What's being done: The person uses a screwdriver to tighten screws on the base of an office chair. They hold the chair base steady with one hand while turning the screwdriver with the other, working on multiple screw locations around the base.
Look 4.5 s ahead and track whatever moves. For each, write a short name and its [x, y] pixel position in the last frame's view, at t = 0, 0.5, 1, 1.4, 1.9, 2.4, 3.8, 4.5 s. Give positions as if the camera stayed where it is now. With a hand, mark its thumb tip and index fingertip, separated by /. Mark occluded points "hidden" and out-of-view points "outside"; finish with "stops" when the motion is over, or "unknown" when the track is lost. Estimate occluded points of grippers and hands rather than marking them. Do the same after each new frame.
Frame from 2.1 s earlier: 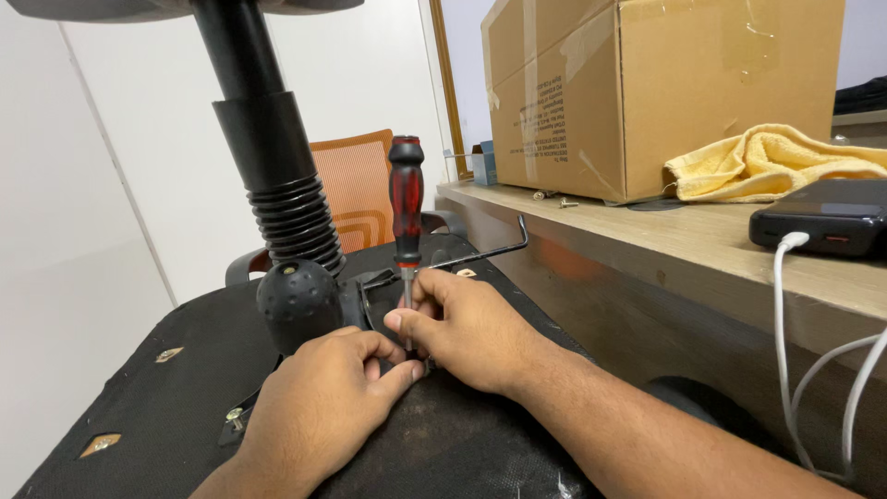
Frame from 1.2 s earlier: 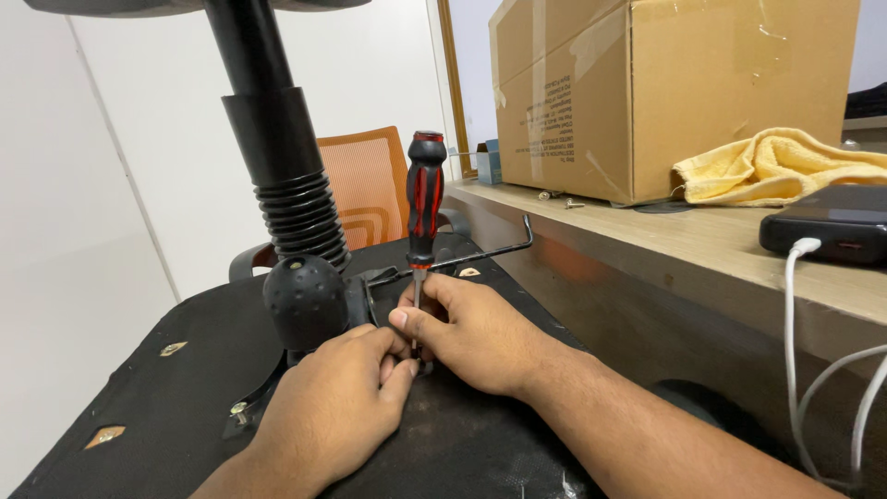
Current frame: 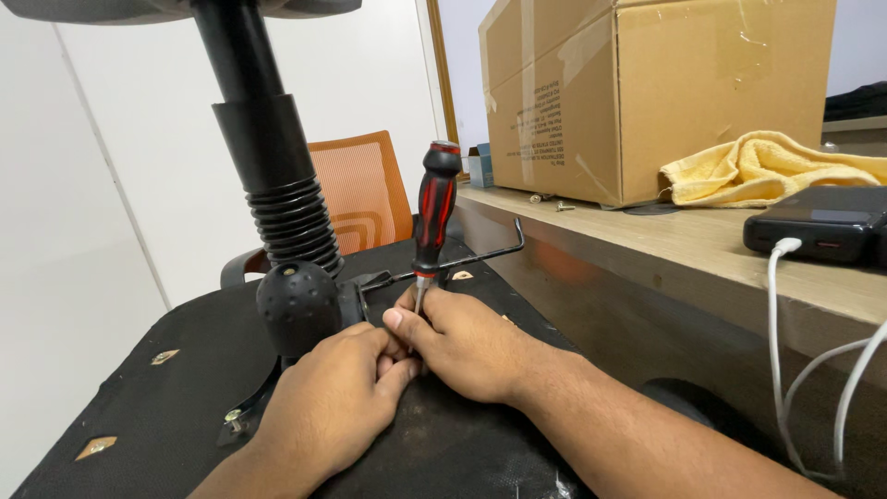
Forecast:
red and black screwdriver: [432, 226] [399, 223] [364, 224] [341, 234] [383, 226] [407, 224] [420, 220] [406, 223]
left hand: [418, 367]/[395, 369] [403, 365]/[385, 386] [417, 373]/[387, 379] [410, 372]/[382, 377] [412, 374]/[394, 380] [418, 374]/[391, 378] [420, 368]/[404, 374] [423, 364]/[393, 380]
right hand: [390, 312]/[399, 338] [380, 317]/[391, 321] [377, 319]/[398, 323] [380, 324]/[388, 328] [388, 318]/[401, 327] [389, 315]/[385, 324] [393, 301]/[415, 326] [385, 310]/[403, 333]

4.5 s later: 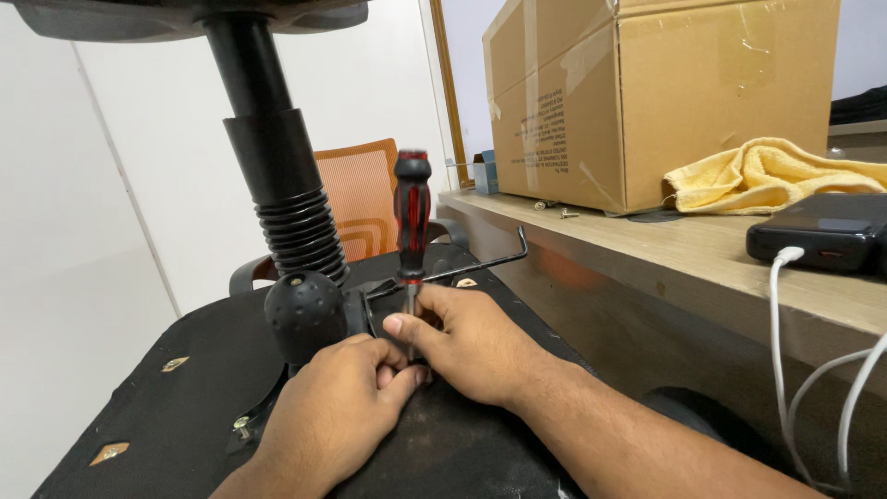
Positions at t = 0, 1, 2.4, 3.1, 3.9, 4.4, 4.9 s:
red and black screwdriver: [412, 234] [385, 234] [397, 240] [384, 245] [402, 238] [397, 239] [410, 234]
right hand: [391, 321]/[409, 343] [399, 328]/[397, 330] [385, 323]/[398, 343] [381, 338]/[413, 337] [387, 323]/[405, 339] [394, 329]/[403, 335] [396, 326]/[416, 328]

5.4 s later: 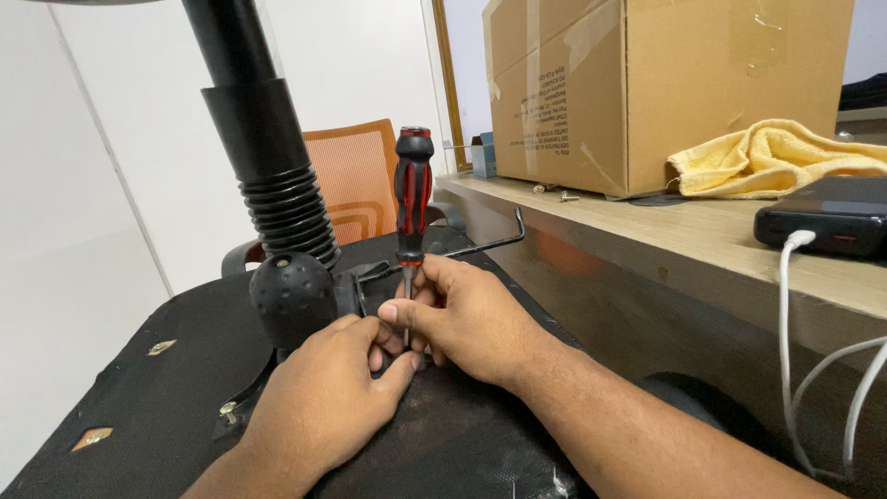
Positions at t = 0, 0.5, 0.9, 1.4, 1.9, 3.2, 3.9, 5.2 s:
red and black screwdriver: [412, 215] [401, 215] [392, 214] [385, 214] [379, 216] [402, 217] [408, 219] [417, 212]
right hand: [385, 307]/[409, 313] [387, 302]/[390, 310] [387, 305]/[399, 315] [379, 310]/[406, 318] [379, 311]/[401, 319] stops

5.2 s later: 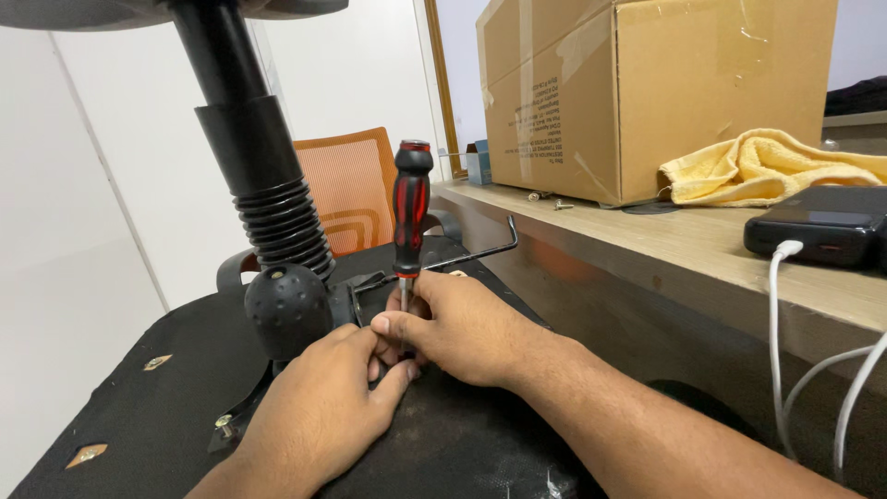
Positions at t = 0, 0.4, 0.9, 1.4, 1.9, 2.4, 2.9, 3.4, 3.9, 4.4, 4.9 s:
red and black screwdriver: [410, 225] [406, 228] [405, 225] [417, 228] [414, 230] [423, 228] [422, 227] [418, 235] [416, 224] [415, 227] [390, 229]
left hand: [405, 375]/[376, 380] [410, 369]/[384, 382] [410, 371]/[374, 393] [411, 373]/[378, 381] [408, 377]/[377, 386] [405, 367]/[382, 388] [414, 369]/[385, 389] [406, 370]/[376, 376] [412, 367]/[397, 375] [411, 374]/[372, 392] [398, 370]/[370, 390]
right hand: [377, 316]/[395, 336] [381, 317]/[384, 333] [381, 321]/[389, 327] [386, 326]/[392, 334] [383, 333]/[388, 332] [397, 329]/[389, 326] [387, 319]/[398, 335] [385, 332]/[401, 350] [383, 318]/[400, 339] [384, 324]/[398, 342] [377, 331]/[407, 350]

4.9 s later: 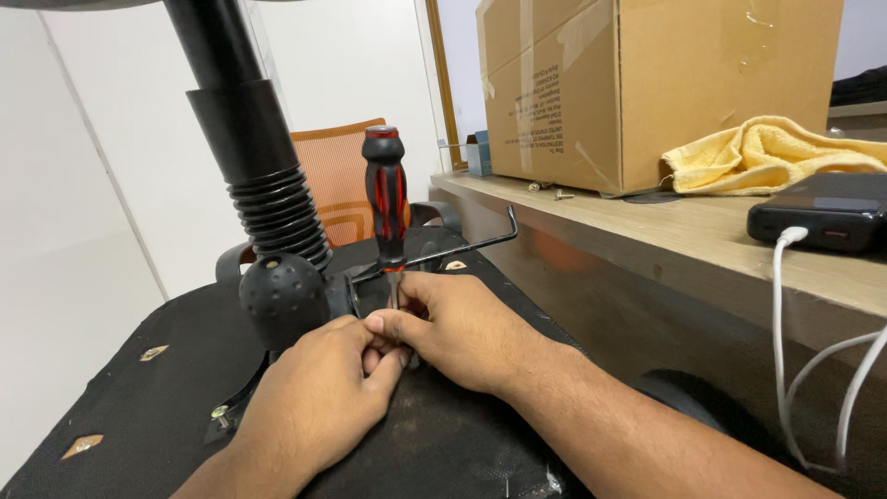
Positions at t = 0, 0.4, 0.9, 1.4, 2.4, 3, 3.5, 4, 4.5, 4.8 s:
red and black screwdriver: [388, 216] [385, 216] [392, 219] [424, 220] [375, 218] [366, 220] [387, 216] [426, 221] [424, 212] [409, 217]
left hand: [398, 360]/[369, 380] [402, 364]/[384, 367] [404, 366]/[377, 378] [394, 368]/[383, 362] [403, 375]/[384, 375] [407, 366]/[392, 373] [403, 362]/[391, 377] [401, 367]/[394, 369] [399, 369]/[391, 364] [403, 372]/[384, 383]
right hand: [376, 320]/[406, 340] [382, 306]/[398, 321] [374, 303]/[380, 321] [384, 302]/[386, 319] [364, 324]/[395, 330] [370, 330]/[410, 340] [386, 329]/[406, 339] [387, 318]/[393, 331] [393, 313]/[400, 325] [381, 322]/[404, 336]

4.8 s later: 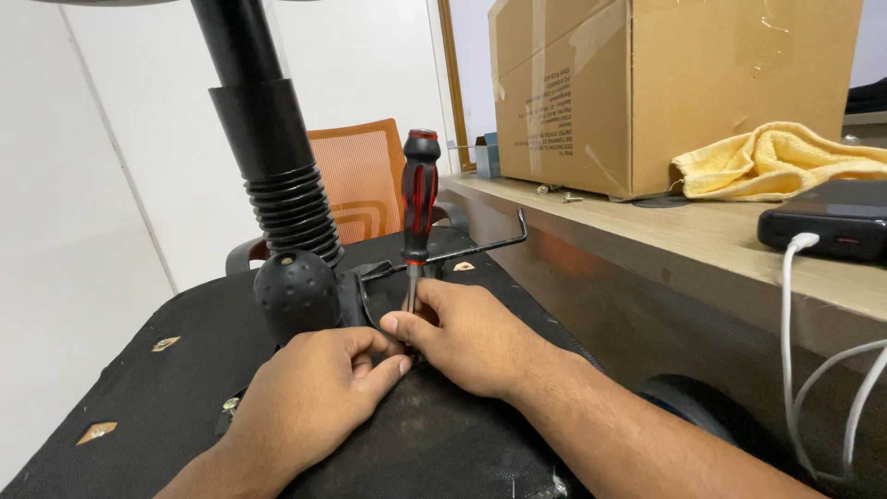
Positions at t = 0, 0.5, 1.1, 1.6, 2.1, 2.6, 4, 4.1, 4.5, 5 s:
red and black screwdriver: [417, 215] [417, 213] [445, 219] [465, 225] [452, 222] [450, 212] [383, 212] [384, 212] [395, 214] [366, 218]
right hand: [387, 319]/[409, 334] [385, 314]/[400, 334] [396, 313]/[419, 349] [399, 317]/[417, 350] [391, 307]/[412, 350] [425, 292]/[439, 330] [375, 295]/[390, 316] [377, 300]/[392, 319] [390, 316]/[415, 319] [379, 312]/[397, 321]

